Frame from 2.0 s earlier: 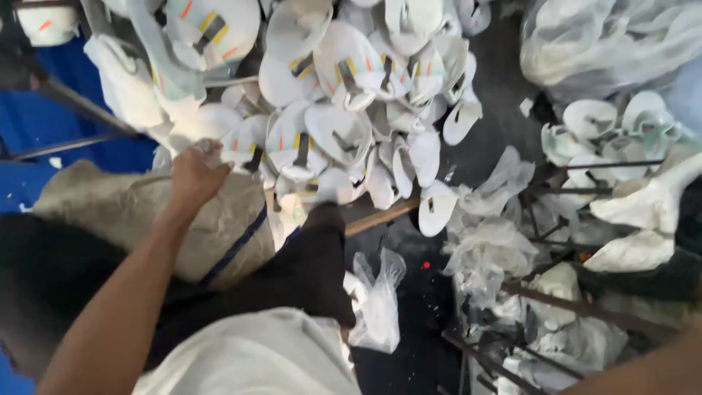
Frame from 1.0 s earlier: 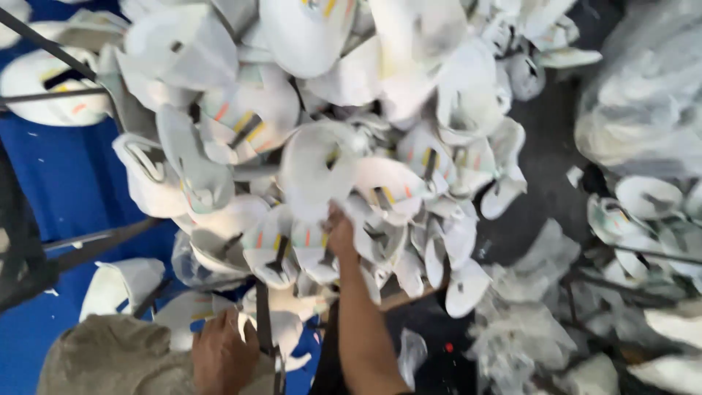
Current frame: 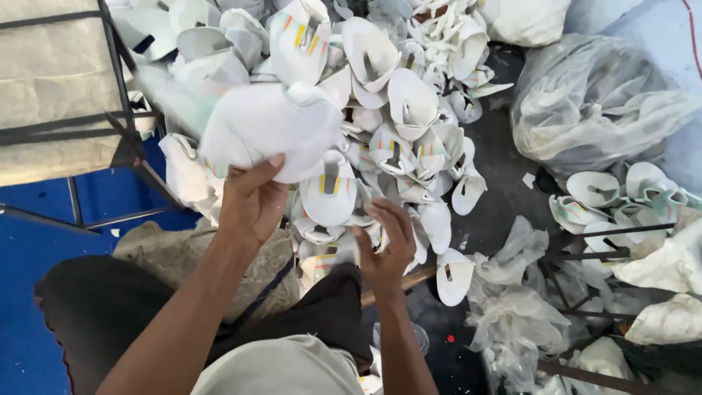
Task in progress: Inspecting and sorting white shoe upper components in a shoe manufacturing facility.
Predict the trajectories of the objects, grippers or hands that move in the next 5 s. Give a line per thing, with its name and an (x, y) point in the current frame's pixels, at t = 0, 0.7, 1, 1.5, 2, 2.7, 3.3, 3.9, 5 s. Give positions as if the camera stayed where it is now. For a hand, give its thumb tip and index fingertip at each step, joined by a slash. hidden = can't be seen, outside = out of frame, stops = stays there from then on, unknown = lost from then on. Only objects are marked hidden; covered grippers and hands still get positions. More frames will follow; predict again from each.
white and mint shoe upper with orange and yellow stripes: (258, 126) (257, 197) (220, 209) (220, 197) (216, 187) (261, 194) (244, 230) (245, 183) (262, 211)
left hand: (280, 154)/(270, 124) (276, 222)/(265, 201) (232, 243)/(228, 221) (265, 206)/(258, 189) (262, 210)/(259, 195) (270, 214)/(262, 206) (272, 283)/(268, 259) (250, 217)/(249, 205) (272, 239)/(262, 209)
right hand: (354, 226)/(369, 209) (354, 162)/(350, 164) (306, 233)/(303, 208) (290, 172)/(297, 190) (282, 176)/(290, 187) (311, 202)/(320, 174) (277, 247)/(286, 244) (287, 193)/(289, 191) (281, 207)/(284, 211)

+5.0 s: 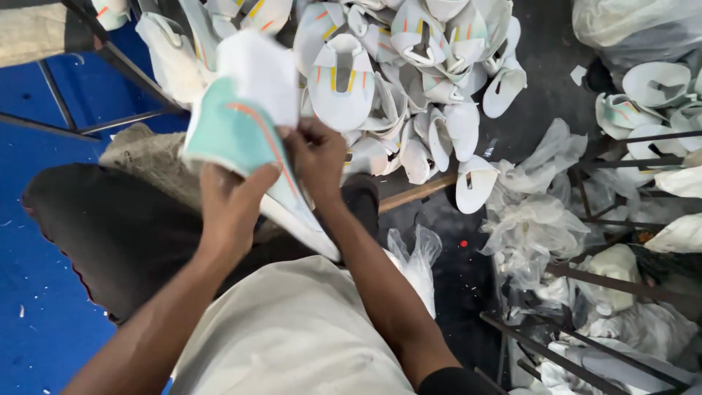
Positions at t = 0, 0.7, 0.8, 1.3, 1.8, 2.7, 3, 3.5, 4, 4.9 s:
white and mint shoe upper with orange and yellow stripes: (252, 137) (266, 132) (268, 132) (228, 127) hidden hidden hidden hidden hidden hidden
white and mint shoe upper with orange and yellow stripes: (341, 82) (341, 82) (341, 82) (341, 82) (341, 82) (320, 53) (305, 24) (286, 98) (215, 106) (224, 121)
left hand: (273, 171)/(259, 133) (241, 129)/(240, 102) (242, 132)/(243, 111) (196, 176)/(176, 85) (246, 122)/(239, 106) (266, 125)/(261, 127) (269, 126)/(262, 130) (267, 111)/(283, 81) (294, 147)/(281, 114) (271, 124)/(258, 113)
right hand: (285, 131)/(289, 136) (302, 120)/(320, 126) (305, 114)/(318, 121) (328, 178)/(321, 154) (477, 171)/(473, 153) (310, 91)/(321, 88) (325, 109)/(338, 104) (348, 132)/(350, 109) (304, 129)/(300, 121) (303, 85)/(308, 99)

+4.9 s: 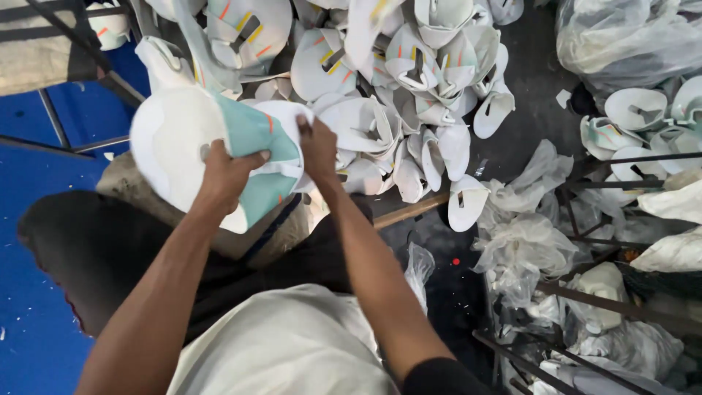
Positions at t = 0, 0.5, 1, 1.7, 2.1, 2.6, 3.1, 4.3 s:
white and mint shoe upper with orange and yellow stripes: (219, 154) (213, 153) (230, 161) (226, 174) (249, 137) (239, 126) (237, 144) (235, 174)
left hand: (266, 153)/(253, 141) (265, 162)/(265, 149) (246, 128)/(255, 125) (267, 241)/(269, 224) (270, 190)/(271, 181) (255, 179)/(256, 168) (243, 237)/(233, 169) (215, 194)/(196, 140)
right hand: (297, 112)/(302, 124) (286, 121)/(289, 124) (302, 119)/(301, 113) (276, 195)/(285, 183) (297, 158)/(303, 155) (293, 139)/(294, 140) (257, 135)/(250, 122) (319, 207)/(317, 198)

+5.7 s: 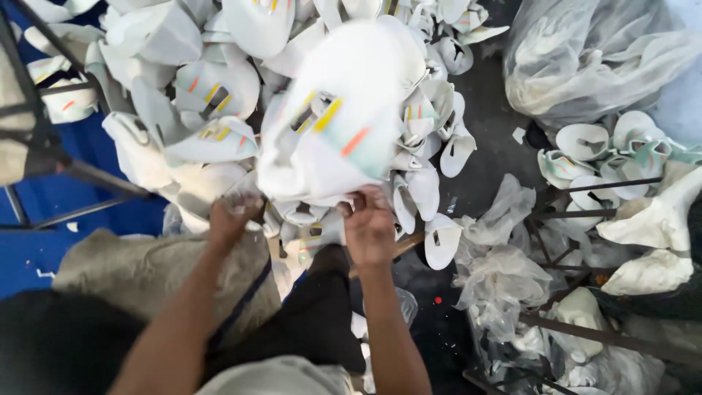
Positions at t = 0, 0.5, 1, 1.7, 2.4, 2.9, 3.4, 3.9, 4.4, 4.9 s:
white and mint shoe upper with orange and yellow stripes: (335, 121) (279, 234) (249, 253) (191, 275) (188, 234) (205, 231) (222, 222) (192, 254) (220, 227) (236, 234)
left hand: (257, 207)/(256, 203) (288, 275)/(270, 226) (253, 282)/(261, 238) (211, 325)/(206, 303) (244, 250)/(235, 235) (238, 226)/(230, 204) (232, 269)/(227, 260) (248, 314)/(241, 295) (252, 284)/(252, 270) (245, 323)/(237, 299)
right hand: (363, 224)/(356, 193) (368, 314)/(370, 270) (303, 360)/(299, 354) (268, 291)/(274, 254) (264, 187)/(276, 198) (258, 181)/(264, 184) (302, 246)/(309, 213) (249, 280)/(261, 252) (279, 237)/(282, 236) (299, 209)/(294, 218)

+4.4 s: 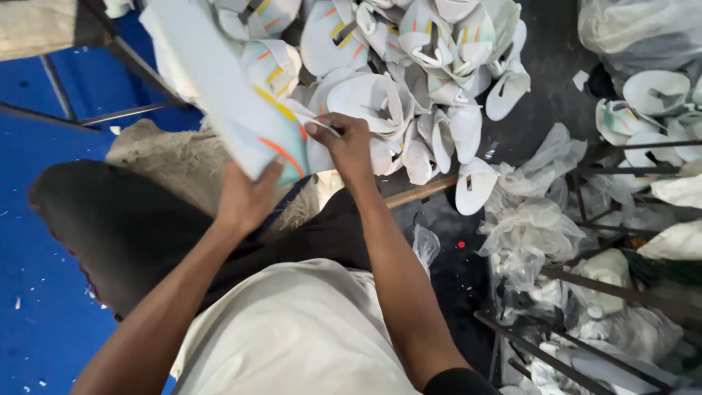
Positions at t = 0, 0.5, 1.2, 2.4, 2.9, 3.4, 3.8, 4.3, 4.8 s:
white and mint shoe upper with orange and yellow stripes: (250, 110) (265, 125) (221, 141) (585, 118) hidden hidden hidden hidden hidden
white and mint shoe upper with orange and yellow stripes: (367, 101) (367, 101) (367, 101) (367, 101) (367, 101) (361, 57) (324, 91) (339, 90) (225, 163)
left hand: (280, 165)/(280, 154) (271, 203)/(265, 179) (218, 175)/(202, 146) (224, 150)/(211, 129) (267, 103)/(250, 93) (265, 122)/(241, 96) (259, 120)/(295, 80) (301, 92)/(333, 73) (327, 146)/(308, 116)
right hand: (309, 127)/(312, 129) (330, 108)/(324, 120) (239, 130)/(245, 122) (392, 184)/(398, 169) (354, 152)/(356, 139) (357, 109)/(373, 82) (414, 140)/(409, 111) (452, 162)/(465, 140) (354, 140)/(352, 132)

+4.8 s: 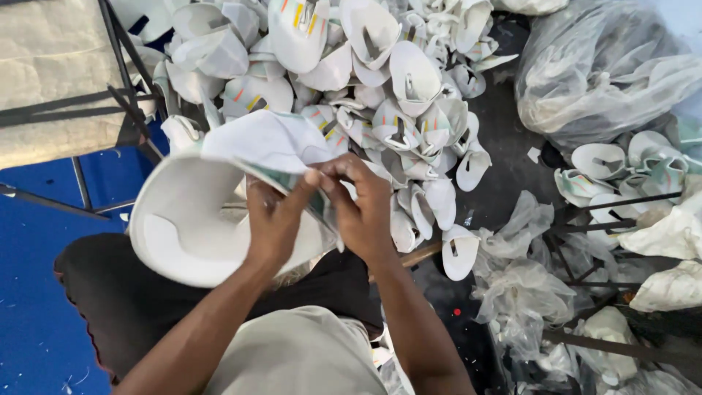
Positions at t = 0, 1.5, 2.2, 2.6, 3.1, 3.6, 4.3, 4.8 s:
white and mint shoe upper with orange and yellow stripes: (236, 197) (225, 186) (248, 163) (221, 208) (248, 172) (247, 172) (234, 196) (263, 195)
left hand: (313, 183)/(298, 165) (259, 179)/(255, 171) (265, 185)/(263, 182) (262, 260)/(265, 241) (270, 211)/(269, 205) (255, 226)/(253, 216) (235, 211)/(230, 207) (254, 195)/(252, 190)
right hand: (333, 179)/(331, 172) (286, 154)/(292, 165) (331, 168)/(335, 164) (261, 220)/(273, 198) (292, 178)/(298, 177) (302, 174)/(302, 181) (240, 186)/(252, 185) (283, 164)/(282, 165)

